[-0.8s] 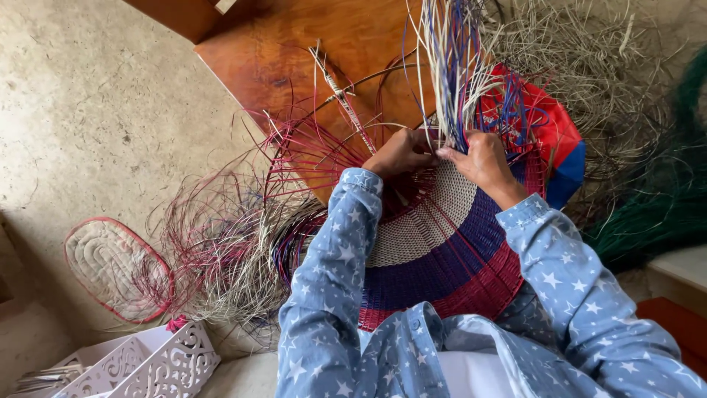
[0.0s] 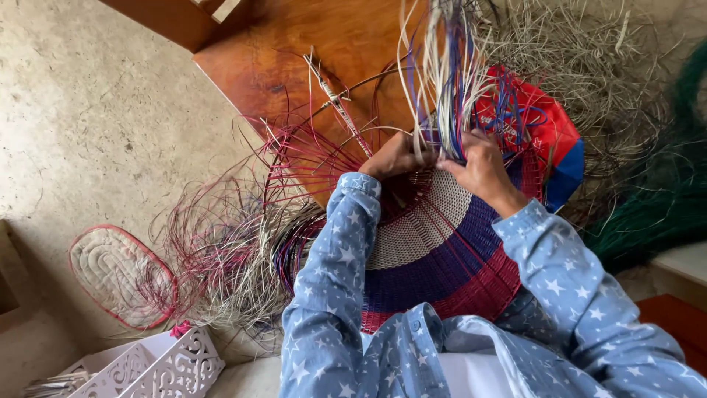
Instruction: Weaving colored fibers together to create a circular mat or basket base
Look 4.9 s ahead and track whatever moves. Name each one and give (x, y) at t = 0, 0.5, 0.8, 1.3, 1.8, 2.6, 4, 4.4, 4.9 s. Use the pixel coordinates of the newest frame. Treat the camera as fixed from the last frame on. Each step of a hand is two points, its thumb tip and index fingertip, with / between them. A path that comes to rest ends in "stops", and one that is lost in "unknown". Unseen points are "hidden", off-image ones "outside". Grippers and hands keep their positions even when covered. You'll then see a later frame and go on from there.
bunch of cream and purple fibers: (450, 83) (450, 71) (446, 85) (461, 69) (497, 68) (479, 75) (457, 84) stops
left hand: (442, 161)/(440, 156) (440, 160)/(437, 154) (439, 153)/(436, 151) (444, 158)/(442, 152) (441, 161)/(436, 153) (438, 161)/(443, 146) (450, 157)/(449, 144) (442, 162)/(444, 149) (446, 156)/(447, 143)
right hand: (437, 158)/(452, 156) (449, 139)/(456, 141) (435, 158)/(446, 153) (449, 141)/(461, 135) (560, 121)/(515, 61) (540, 149)/(530, 129) (449, 163)/(464, 159) (445, 145)/(464, 149) (445, 142)/(461, 142)

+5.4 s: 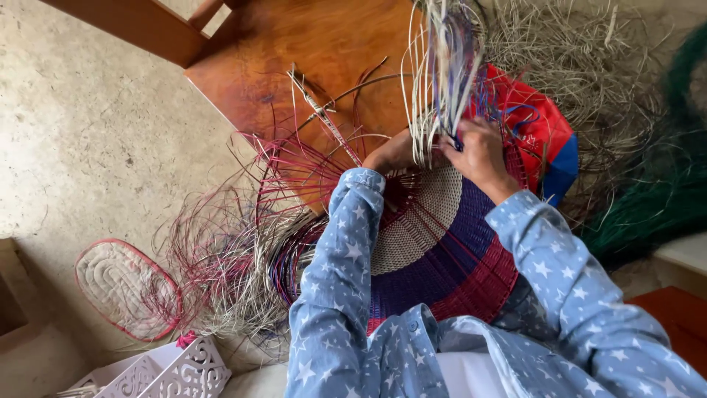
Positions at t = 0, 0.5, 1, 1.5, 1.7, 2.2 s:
bunch of cream and purple fibers: (445, 83) (455, 88) (445, 91) (474, 94) (464, 87) (461, 96)
left hand: (443, 156)/(440, 145) (437, 159)/(439, 146) (443, 161)/(438, 149) (465, 160)/(450, 152) (465, 154)/(451, 148) (456, 152)/(448, 147)
right hand: (439, 145)/(453, 144) (442, 152)/(459, 149) (445, 162)/(459, 153) (472, 164)/(479, 159) (465, 151)/(477, 146) (456, 165)/(472, 157)

